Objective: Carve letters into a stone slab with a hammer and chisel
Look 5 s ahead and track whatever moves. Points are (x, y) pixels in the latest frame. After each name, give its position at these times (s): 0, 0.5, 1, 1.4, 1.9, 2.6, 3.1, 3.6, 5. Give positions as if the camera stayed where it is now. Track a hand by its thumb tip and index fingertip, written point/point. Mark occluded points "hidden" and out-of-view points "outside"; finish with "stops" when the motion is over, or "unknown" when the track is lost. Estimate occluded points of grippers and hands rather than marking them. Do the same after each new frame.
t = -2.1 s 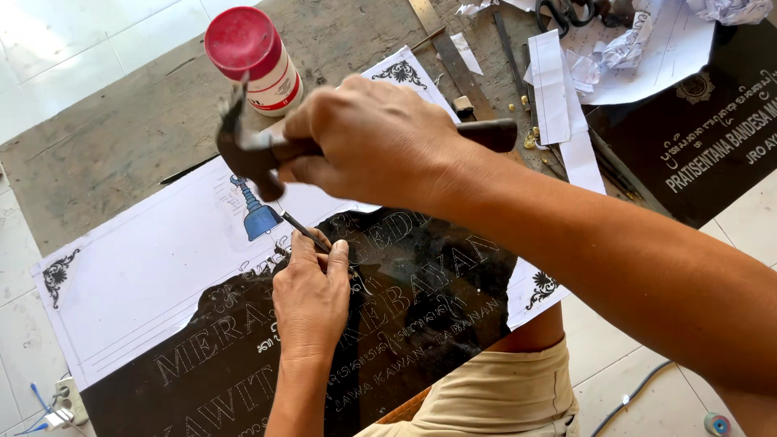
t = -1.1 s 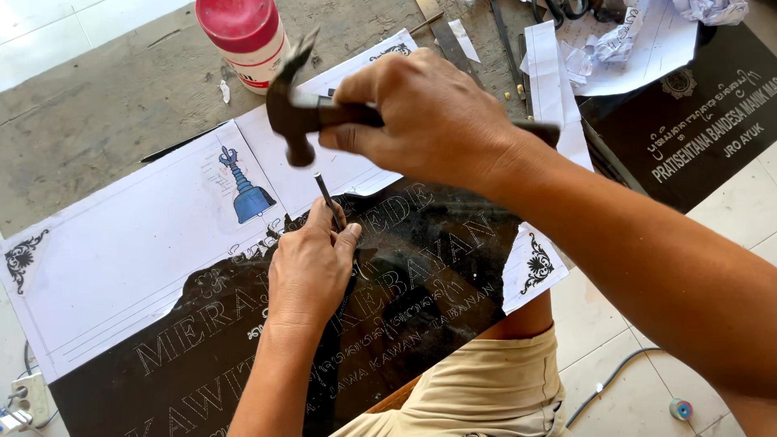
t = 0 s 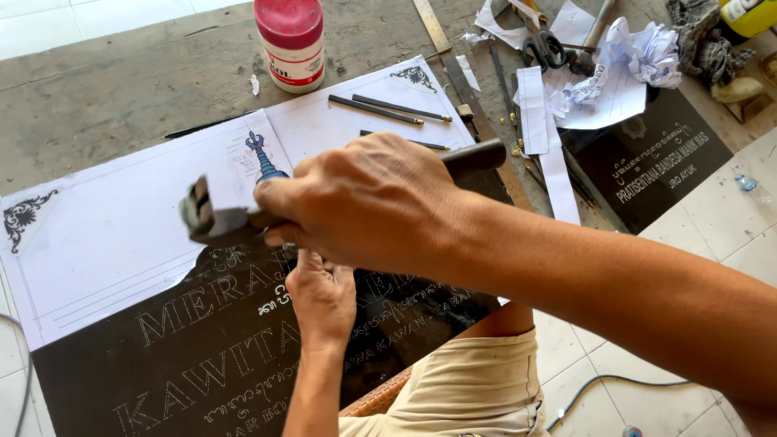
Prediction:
claw hammer: (273, 214) (296, 134) (332, 103) (354, 116) (421, 148) (424, 173) (427, 134) (351, 119) (381, 98)
thin steel chisel: (322, 236) (329, 218) (342, 207) (347, 204) (300, 216) (234, 234) (344, 208) (348, 209) (358, 205)
left hand: (343, 256)/(335, 258) (359, 231)/(344, 234) (362, 225)/(353, 222) (366, 225)/(358, 219) (399, 324)/(410, 282) (272, 256)/(255, 241) (359, 227)/(359, 220) (360, 226)/(362, 218) (363, 233)/(367, 225)
right hand: (278, 229)/(316, 218) (287, 159)/(294, 144) (311, 130)/(329, 128) (333, 133)/(348, 130) (401, 155)/(398, 155) (404, 178)/(407, 185) (404, 154)/(402, 140) (321, 131)/(330, 124) (354, 129)/(368, 131)

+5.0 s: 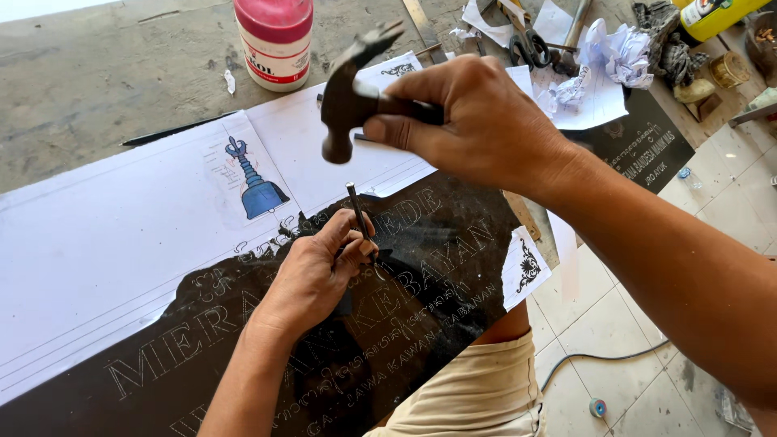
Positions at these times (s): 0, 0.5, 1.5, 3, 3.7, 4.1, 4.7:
claw hammer: (401, 108) (405, 105) (427, 105) (439, 134) (423, 122) (397, 114) (377, 159)
thin steel chisel: (361, 220) (361, 218) (361, 203) (370, 219) (338, 215) (353, 230) (357, 239)
left hand: (367, 249)/(371, 241) (365, 251)/(368, 241) (376, 228)/(362, 230) (382, 238)/(363, 238) (372, 236)/(353, 223) (374, 247)/(364, 244) (377, 253)/(363, 253)
right hand: (371, 143)/(384, 144) (370, 142)/(375, 139) (393, 115)/(423, 129) (406, 148)/(423, 152) (394, 137)/(401, 133) (362, 137)/(398, 144) (349, 166)/(363, 159)

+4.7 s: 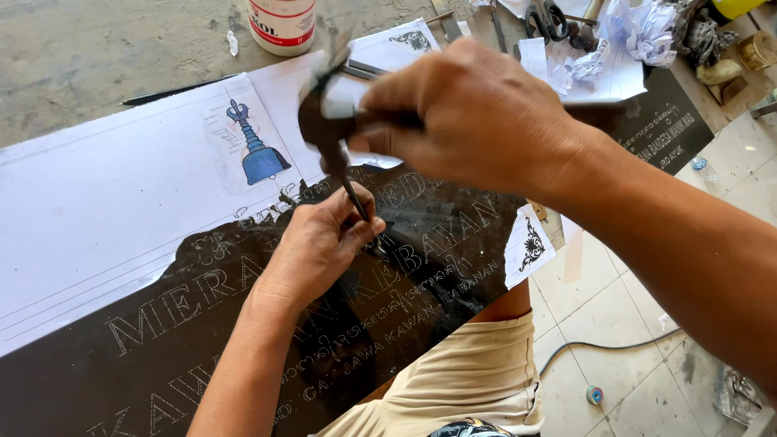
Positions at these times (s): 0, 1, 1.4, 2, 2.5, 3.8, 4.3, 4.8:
claw hammer: (382, 120) (442, 153) (462, 182) (459, 175) (471, 76) (452, 64) (443, 99) (394, 99)
thin steel chisel: (361, 210) (372, 220) (86, 232) (350, 195) (372, 175) (367, 178) (360, 189) (358, 194)
left hand: (380, 226)/(366, 224) (368, 218)/(339, 217) (145, 219)/(148, 212) (377, 211)/(363, 207) (391, 206)/(378, 204) (388, 205)/(369, 205) (388, 211)/(372, 205) (385, 212)/(371, 210)
right hand: (353, 126)/(368, 120) (417, 160)/(412, 155) (438, 180)/(426, 176) (443, 189)/(428, 175) (456, 84)/(441, 91) (438, 91)/(433, 90) (424, 114)/(419, 102) (375, 106)/(375, 101)

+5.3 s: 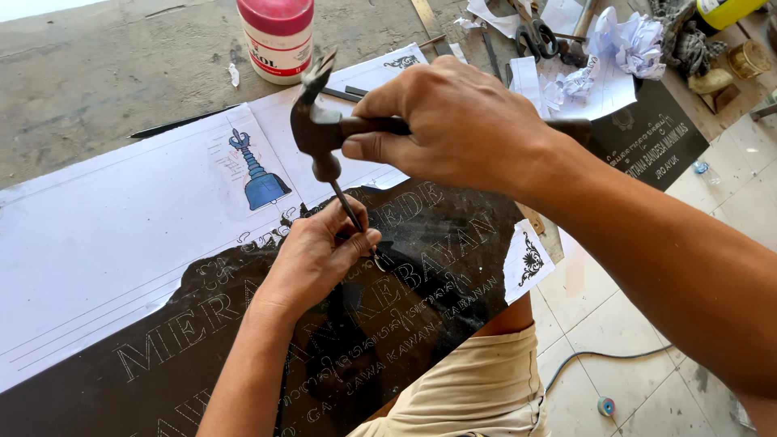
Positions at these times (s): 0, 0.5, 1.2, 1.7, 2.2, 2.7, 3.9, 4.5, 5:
claw hammer: (370, 126) (372, 124) (354, 161) (341, 170) (430, 118) (423, 126) (370, 140) (444, 167) (444, 160)
thin steel chisel: (353, 217) (352, 226) (352, 237) (347, 240) (367, 202) (363, 206) (348, 223) (252, 246) (163, 268)
left hand: (375, 233)/(361, 233) (379, 244)/(363, 244) (377, 248)/(360, 250) (371, 248)/(355, 249) (381, 229)/(364, 226) (382, 230)/(365, 235) (376, 235)/(363, 243) (444, 334)/(449, 285) (228, 270)/(222, 266)
right hand: (347, 143)/(355, 139) (351, 143)/(362, 132) (333, 176)/(346, 167) (323, 193)/(342, 174) (410, 136)/(412, 130) (410, 138)/(399, 125) (357, 158)/(376, 155) (423, 164)/(420, 171) (426, 169)/(418, 171)

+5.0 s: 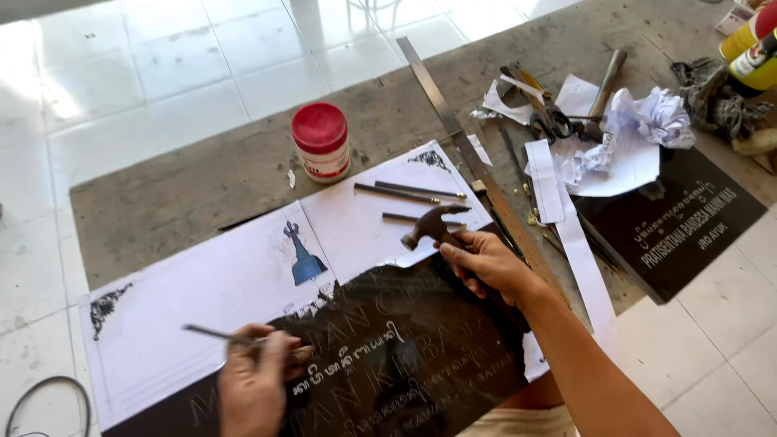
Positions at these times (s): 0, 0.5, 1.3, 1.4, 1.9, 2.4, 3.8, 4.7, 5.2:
claw hammer: (459, 244) (502, 270) (495, 291) (502, 279) (421, 240) (398, 216) (367, 263) (477, 262) (473, 270)
thin steel chisel: (231, 337) (409, 305) (417, 319) (389, 312) (374, 302) (375, 303) (312, 365) (135, 376) (305, 328)
left hand: (277, 340)/(273, 336) (414, 328)/(403, 328) (416, 331)/(409, 331) (405, 324)/(398, 323) (395, 314)/(385, 316) (396, 314)/(388, 321) (351, 352)/(340, 338) (163, 384)/(166, 364) (345, 329)/(330, 328)
right hand: (442, 253)/(437, 253) (473, 279)/(471, 274) (471, 301)/(470, 283) (472, 299)/(466, 270) (409, 259)/(410, 243) (390, 241)/(401, 240) (358, 284)/(369, 283) (459, 270)/(452, 265) (455, 290)/(448, 267)

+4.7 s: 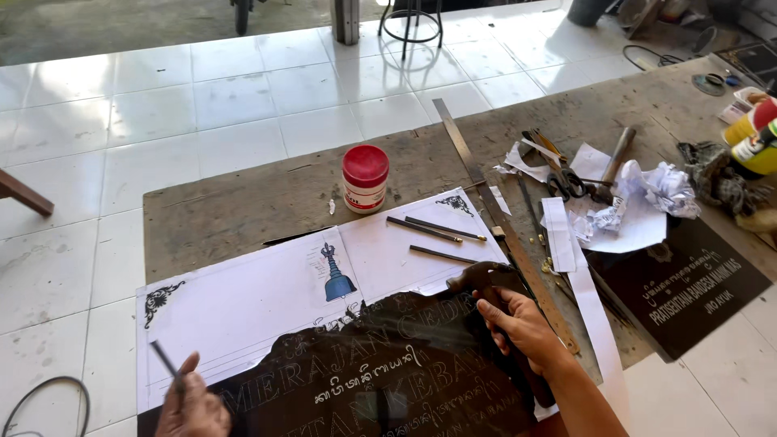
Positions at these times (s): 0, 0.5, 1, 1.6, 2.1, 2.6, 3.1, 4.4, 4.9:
claw hammer: (495, 300) (493, 303) (464, 326) (421, 252) (415, 254) (416, 253) (415, 255) (433, 265) (430, 267)
thin steel chisel: (171, 369) (336, 340) (363, 329) (393, 318) (392, 317) (395, 319) (396, 320) (407, 323) (395, 328)
left hand: (194, 380)/(198, 362) (371, 345)/(358, 343) (415, 338)/(406, 329) (414, 328)/(403, 329) (415, 329)/(405, 331) (417, 331)/(408, 333) (420, 332)/(408, 333) (425, 334)/(412, 337) (420, 340)/(405, 341)
right hand: (479, 305)/(471, 300) (477, 319)/(470, 299) (450, 348)/(449, 327) (403, 269)/(406, 256) (401, 272)/(407, 263) (404, 269)/(410, 262) (405, 271)/(416, 266) (419, 272)/(430, 269) (414, 280)/(416, 267)

